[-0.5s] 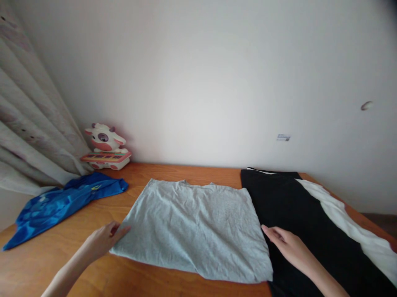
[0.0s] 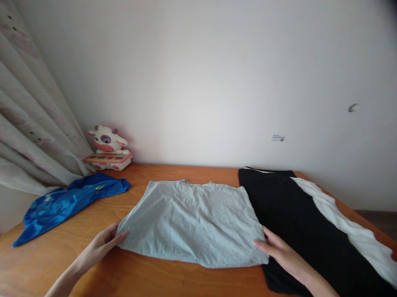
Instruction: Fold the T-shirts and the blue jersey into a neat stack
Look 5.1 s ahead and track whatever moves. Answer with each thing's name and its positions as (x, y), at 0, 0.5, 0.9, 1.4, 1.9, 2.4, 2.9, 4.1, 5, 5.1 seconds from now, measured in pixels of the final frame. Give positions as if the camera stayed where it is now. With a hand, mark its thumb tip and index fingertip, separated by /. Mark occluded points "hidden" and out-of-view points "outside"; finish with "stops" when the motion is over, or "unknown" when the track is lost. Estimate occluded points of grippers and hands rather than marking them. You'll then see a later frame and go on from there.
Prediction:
grey T-shirt: (195, 223) (194, 221) (194, 233) (194, 237) (191, 243) (194, 242) (195, 240) stops
left hand: (129, 231)/(125, 234) (119, 225)/(117, 232) (116, 234)/(118, 229) (104, 261)/(110, 255) unknown
right hand: (255, 239)/(246, 230) (274, 236)/(274, 242) (270, 265)/(264, 242) (281, 275)/(278, 271) unknown

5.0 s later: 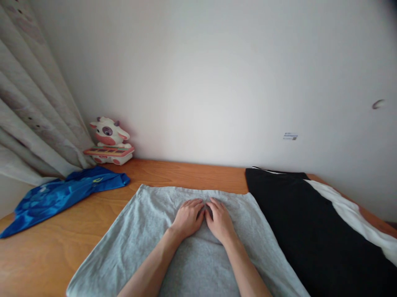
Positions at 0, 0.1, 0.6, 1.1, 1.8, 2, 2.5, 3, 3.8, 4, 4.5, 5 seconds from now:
left hand: (202, 212)/(206, 206) (202, 211)/(206, 206) (203, 210)/(207, 207) (203, 210)/(207, 207) (203, 211)/(207, 206) (203, 211)/(207, 207) (198, 204)/(201, 199) (189, 198)/(191, 194) (201, 203)/(205, 194) (211, 214)/(213, 198) (167, 194)/(162, 186) (151, 193)/(149, 187)
right hand: (208, 211)/(205, 204) (208, 210)/(205, 205) (209, 209)/(205, 206) (209, 209)/(205, 206) (211, 204)/(208, 204) (221, 199)/(219, 195) (235, 198)/(237, 197) (237, 194)/(238, 196) (227, 190)/(229, 186) (209, 199)/(207, 193) (225, 200)/(230, 191) (236, 197)/(234, 194)

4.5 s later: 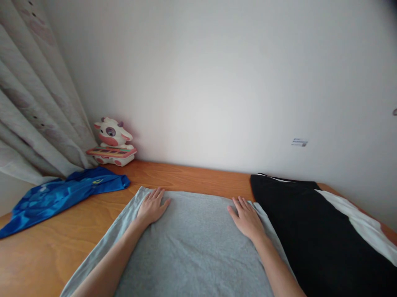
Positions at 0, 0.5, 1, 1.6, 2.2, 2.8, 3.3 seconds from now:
grey T-shirt: (194, 246) (194, 246) (194, 246) (190, 253) (190, 249) (189, 248) (189, 253)
left hand: (167, 198)/(163, 189) (151, 196)/(150, 190) (212, 226)/(217, 220) (271, 286)/(273, 270) outside outside (248, 229)/(251, 232)
right hand: (229, 208)/(234, 198) (241, 205)/(239, 201) (242, 207)/(240, 209) (262, 209)/(267, 217) (258, 203)/(262, 210) (258, 201)/(258, 198) (242, 203)/(241, 203)

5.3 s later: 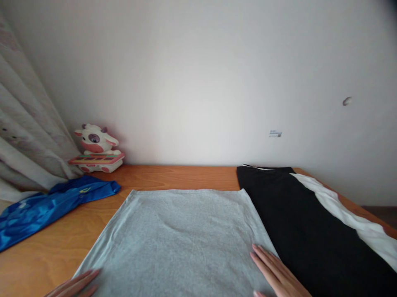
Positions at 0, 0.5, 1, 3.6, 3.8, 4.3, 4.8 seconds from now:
grey T-shirt: (185, 243) (186, 243) (186, 243) (305, 214) (311, 231) (328, 233) (233, 188)

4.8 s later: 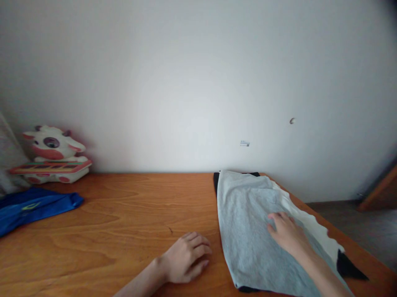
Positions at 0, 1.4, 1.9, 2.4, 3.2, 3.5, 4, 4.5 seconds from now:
blue jersey: (28, 208) (28, 208) outside outside (109, 223) (121, 216) (143, 214) (150, 211)
left hand: (206, 266)/(214, 258) (101, 216)/(94, 211) (77, 214)/(76, 211) (106, 216)/(108, 210) (162, 246)/(172, 234) (150, 222)/(153, 211) (148, 223)/(150, 221) (148, 217)/(150, 216)
right hand: (270, 225)/(269, 220) (176, 223)/(180, 216) unknown

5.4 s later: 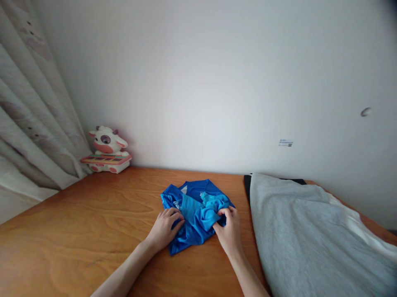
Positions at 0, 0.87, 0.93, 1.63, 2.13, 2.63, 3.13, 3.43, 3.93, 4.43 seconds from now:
blue jersey: (196, 214) (201, 248) (200, 255) (191, 257) (188, 242) (187, 257) (190, 252) (190, 247) (191, 244) (189, 253)
left hand: (184, 220)/(184, 222) (177, 219)/(179, 202) (182, 227)/(185, 206) (190, 241)/(192, 216) (169, 213)/(172, 206) (180, 230)/(192, 220) (185, 243)/(192, 213) (172, 216)/(181, 208) (171, 204)/(174, 206) (170, 225)/(170, 235)
right hand: (214, 215)/(218, 216) (223, 211)/(211, 214) (222, 210)/(210, 215) (197, 228)/(193, 221) (211, 217)/(211, 212) (204, 233)/(200, 210) (216, 223)/(215, 219) (224, 217)/(226, 218) (224, 214)/(223, 206) (212, 223)/(211, 233)

